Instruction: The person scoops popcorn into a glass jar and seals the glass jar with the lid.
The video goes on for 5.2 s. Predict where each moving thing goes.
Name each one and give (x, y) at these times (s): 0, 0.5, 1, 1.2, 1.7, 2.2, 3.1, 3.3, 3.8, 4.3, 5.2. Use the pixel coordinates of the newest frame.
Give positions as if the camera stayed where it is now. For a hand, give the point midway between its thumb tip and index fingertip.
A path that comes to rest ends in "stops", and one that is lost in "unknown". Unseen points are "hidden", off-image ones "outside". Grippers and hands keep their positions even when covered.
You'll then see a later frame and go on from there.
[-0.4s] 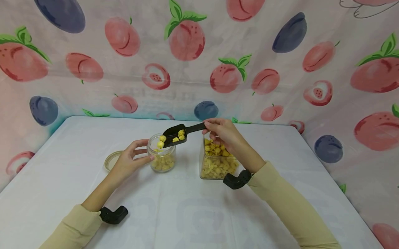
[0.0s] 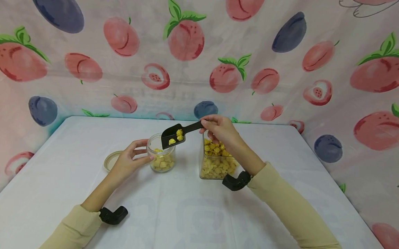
black plastic scoop: (183, 131) (182, 130) (182, 129) (183, 128) (192, 124) (211, 122) (233, 128) (235, 128) (239, 125) (243, 128) (237, 135)
left hand: (153, 148) (153, 148) (153, 148) (153, 149) (153, 148) (153, 148) (154, 142) (164, 141) (199, 146) (207, 150) (208, 150)
right hand: (201, 121) (199, 117) (199, 117) (203, 116) (218, 117) (237, 119) (260, 128) (262, 128) (269, 123) (265, 118) (237, 120)

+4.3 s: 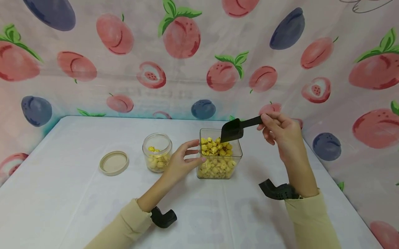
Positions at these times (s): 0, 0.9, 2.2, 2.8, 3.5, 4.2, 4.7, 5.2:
black plastic scoop: (239, 127) (233, 134) (231, 138) (231, 138) (224, 141) (224, 141) (223, 144) (227, 140)
right hand: (262, 117) (233, 118) (243, 125) (249, 124) (240, 129) (241, 131) (240, 134) (247, 131)

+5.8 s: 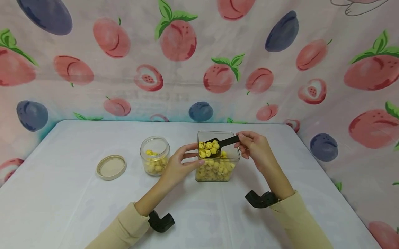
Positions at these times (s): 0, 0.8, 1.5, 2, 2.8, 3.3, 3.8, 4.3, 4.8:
black plastic scoop: (220, 145) (226, 144) (226, 144) (231, 140) (225, 132) (216, 129) (207, 127) (200, 125) (193, 126)
left hand: (202, 152) (202, 152) (202, 152) (202, 152) (197, 152) (174, 153) (146, 146) (147, 152) (148, 153)
right hand: (238, 135) (245, 138) (245, 139) (252, 137) (247, 129) (240, 126) (231, 121) (224, 120) (217, 120)

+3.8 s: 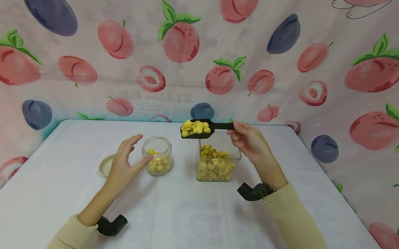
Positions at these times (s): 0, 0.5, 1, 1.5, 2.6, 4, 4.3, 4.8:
black plastic scoop: (209, 127) (202, 126) (195, 126) (185, 127) (182, 134) (180, 131) (181, 130) (196, 126)
right hand: (233, 122) (225, 121) (219, 121) (208, 120) (203, 124) (200, 120) (203, 118) (222, 120)

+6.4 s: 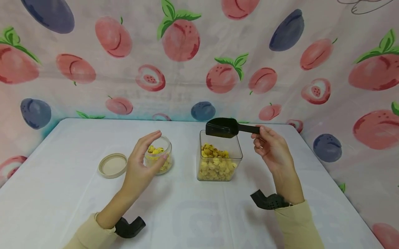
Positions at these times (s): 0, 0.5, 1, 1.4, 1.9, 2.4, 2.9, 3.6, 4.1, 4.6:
black plastic scoop: (232, 127) (235, 129) (237, 135) (241, 138) (239, 138) (232, 143) (230, 147) (230, 148) (230, 145) (226, 148)
left hand: (166, 144) (194, 151) (200, 154) (204, 155) stops
right hand: (259, 127) (264, 127) (266, 126) (265, 127) (249, 120) (232, 126) (238, 130) (239, 131) (243, 127) (238, 133)

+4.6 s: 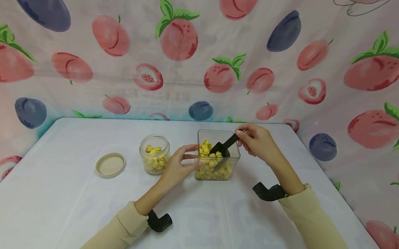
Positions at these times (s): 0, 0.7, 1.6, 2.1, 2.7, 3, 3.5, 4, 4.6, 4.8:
black plastic scoop: (224, 148) (219, 153) (218, 151) (220, 150) (221, 149) (223, 148) (228, 146) (229, 146) (233, 143) (234, 142)
right hand: (236, 133) (230, 139) (233, 137) (235, 139) (239, 139) (243, 141) (248, 142) (249, 143) (254, 141) (256, 141)

